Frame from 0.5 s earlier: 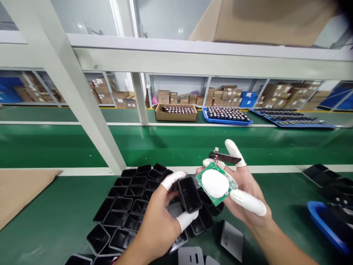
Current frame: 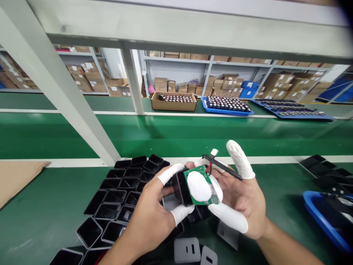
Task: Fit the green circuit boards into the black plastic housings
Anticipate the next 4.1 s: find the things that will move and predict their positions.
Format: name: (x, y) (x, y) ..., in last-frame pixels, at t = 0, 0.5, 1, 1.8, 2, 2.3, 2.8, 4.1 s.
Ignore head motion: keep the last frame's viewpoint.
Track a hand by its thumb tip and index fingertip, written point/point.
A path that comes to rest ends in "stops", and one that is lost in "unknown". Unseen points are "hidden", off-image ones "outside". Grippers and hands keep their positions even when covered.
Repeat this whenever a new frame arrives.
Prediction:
green circuit board with white pad and wired black cap: (201, 186) (188, 187) (186, 188) (186, 189) (190, 188) (192, 186) (188, 187) (186, 192)
left hand: (195, 205)/(185, 167) (192, 201)/(189, 167) (192, 202)/(190, 167) (189, 203)/(192, 170) (190, 203)/(191, 169) (194, 207)/(188, 169) (196, 208)/(190, 170) (192, 200)/(184, 171)
right hand: (215, 206)/(236, 145) (199, 210)/(224, 160) (198, 211)/(218, 160) (201, 209)/(214, 168) (202, 211)/(221, 167) (204, 207)/(224, 161) (201, 212)/(217, 166) (196, 203)/(199, 184)

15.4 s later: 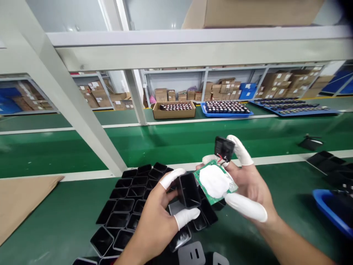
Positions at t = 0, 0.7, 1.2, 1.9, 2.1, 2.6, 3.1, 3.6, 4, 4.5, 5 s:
green circuit board with white pad and wired black cap: (215, 182) (194, 180) (191, 181) (190, 181) (187, 183) (188, 183) (188, 185) (191, 203) (189, 193) (222, 196) (242, 198)
black plastic housing: (188, 191) (185, 184) (183, 185) (182, 186) (179, 187) (182, 186) (184, 190) (186, 198) (182, 201) (201, 222) (242, 212)
left hand: (199, 209)/(183, 172) (200, 205)/(188, 171) (200, 207)/(189, 172) (201, 210)/(191, 173) (199, 208)/(191, 173) (195, 208)/(191, 174) (203, 211)/(189, 174) (199, 206)/(191, 179) (193, 200)/(184, 174) (214, 218)/(201, 191) (219, 226)/(205, 187)
right hand: (229, 195)/(230, 139) (205, 213)/(219, 158) (202, 213)/(214, 165) (205, 211)/(208, 170) (204, 209)/(206, 171) (200, 208)/(200, 166) (189, 200)/(186, 162) (189, 192)/(179, 170) (198, 209)/(199, 186) (224, 200)/(215, 193) (259, 213)/(258, 197)

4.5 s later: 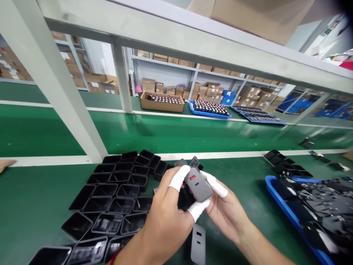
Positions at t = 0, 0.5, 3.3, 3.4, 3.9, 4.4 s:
green circuit board with white pad and wired black cap: (209, 172) (222, 177) (229, 132) stops
black plastic housing: (197, 185) (220, 188) (226, 136) stops
black plastic housing: hidden hidden (204, 212) (198, 191) (198, 191) (187, 183)
left hand: (200, 193)/(192, 169) (202, 201)/(192, 170) (195, 209)/(208, 185) (193, 198)/(200, 170) (194, 194)/(201, 168) (176, 197)/(186, 166)
right hand: (209, 178)/(201, 174) (231, 192)/(231, 179) (213, 162)/(212, 162) (219, 165)/(210, 164) (205, 183)/(196, 184) (189, 204)/(197, 174)

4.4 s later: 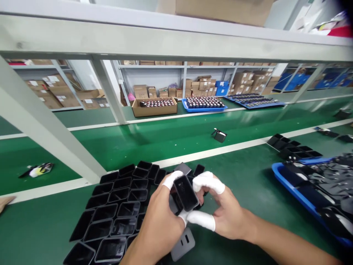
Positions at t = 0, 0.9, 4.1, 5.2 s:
black plastic housing: (185, 194) (187, 197) (149, 177) (151, 182)
green circuit board with white pad and wired black cap: (40, 170) (40, 170) hidden (162, 177)
left hand: (177, 210)/(183, 174) (176, 209)/(184, 172) (164, 194)/(146, 161) (170, 196)/(154, 161)
right hand: (190, 218)/(192, 185) (189, 217)/(187, 172) unknown

